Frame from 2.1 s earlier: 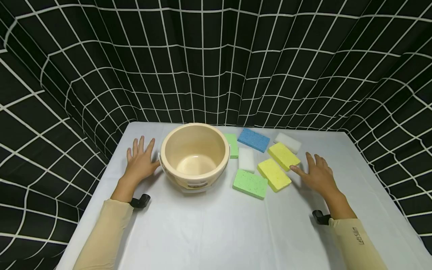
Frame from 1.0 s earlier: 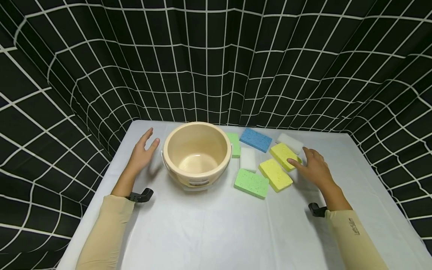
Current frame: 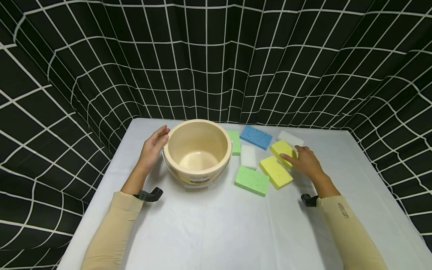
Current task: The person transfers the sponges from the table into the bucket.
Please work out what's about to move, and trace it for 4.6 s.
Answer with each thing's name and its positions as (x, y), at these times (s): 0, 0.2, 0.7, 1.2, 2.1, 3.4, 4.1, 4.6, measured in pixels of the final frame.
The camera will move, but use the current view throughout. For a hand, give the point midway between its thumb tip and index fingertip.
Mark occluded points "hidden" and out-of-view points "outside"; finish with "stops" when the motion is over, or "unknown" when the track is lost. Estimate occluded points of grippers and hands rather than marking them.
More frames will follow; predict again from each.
yellow sponge: (284, 153) (284, 153) (283, 152) (284, 153) (282, 149) (258, 126) (232, 117) (213, 125)
right hand: (294, 150) (293, 151) (290, 156) (291, 157) (290, 149) (264, 126) (237, 116) (217, 125)

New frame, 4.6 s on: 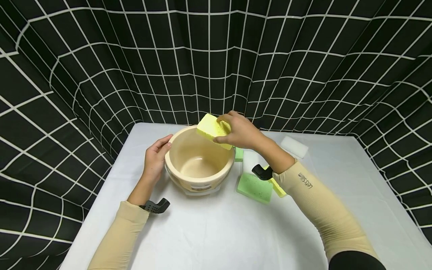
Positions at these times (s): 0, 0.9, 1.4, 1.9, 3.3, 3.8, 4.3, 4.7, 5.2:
yellow sponge: (215, 130) (198, 144) (194, 149) (194, 154) (197, 167) stops
right hand: (220, 131) (203, 144) (199, 150) (199, 155) (198, 162) (196, 159) (210, 150) (232, 146) (267, 139)

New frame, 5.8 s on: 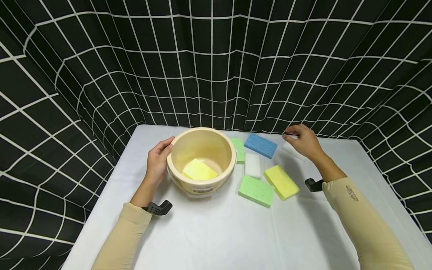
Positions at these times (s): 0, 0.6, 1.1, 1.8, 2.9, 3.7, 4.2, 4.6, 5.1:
white sponge: (294, 146) (294, 146) (294, 146) (294, 146) (298, 148) (298, 146) (295, 141) (292, 133) (290, 129)
right hand: (290, 134) (296, 138) (298, 140) (301, 145) (303, 149) (299, 145) (296, 140) (292, 134) (288, 129)

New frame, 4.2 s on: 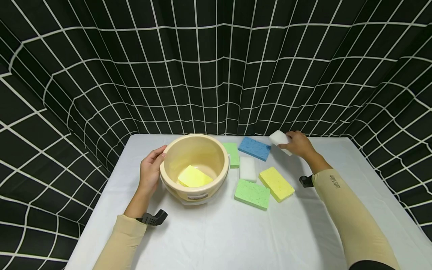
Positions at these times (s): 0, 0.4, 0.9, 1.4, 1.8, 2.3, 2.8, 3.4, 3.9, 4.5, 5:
white sponge: (281, 142) (276, 135) (272, 131) (267, 127) (260, 124) (253, 119) (240, 119) (224, 123) (211, 130) (198, 140) (192, 148)
right hand: (288, 140) (284, 135) (279, 130) (274, 127) (267, 125) (259, 121) (246, 120) (229, 125) (216, 131) (202, 142) (197, 149)

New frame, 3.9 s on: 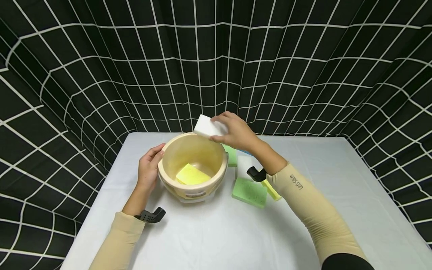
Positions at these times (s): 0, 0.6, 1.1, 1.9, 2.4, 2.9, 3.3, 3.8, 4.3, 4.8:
white sponge: (210, 128) (197, 139) (191, 146) (189, 157) (188, 163) (187, 165) (186, 168) (186, 168) (192, 175) (192, 175)
right hand: (215, 130) (201, 140) (195, 148) (193, 159) (192, 164) (191, 166) (190, 168) (190, 169) (188, 169) (189, 160)

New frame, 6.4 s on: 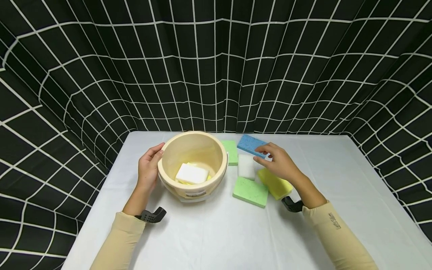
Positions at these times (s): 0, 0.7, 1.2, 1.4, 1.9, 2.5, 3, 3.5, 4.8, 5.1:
yellow sponge: (275, 183) (275, 183) (274, 182) (274, 182) (273, 183) (273, 182) (273, 182) (272, 182) (272, 173) (272, 170)
right hand: (259, 155) (271, 165) (273, 172) (272, 173) (271, 173) (271, 173) (271, 173) (271, 173) (273, 163) (272, 160)

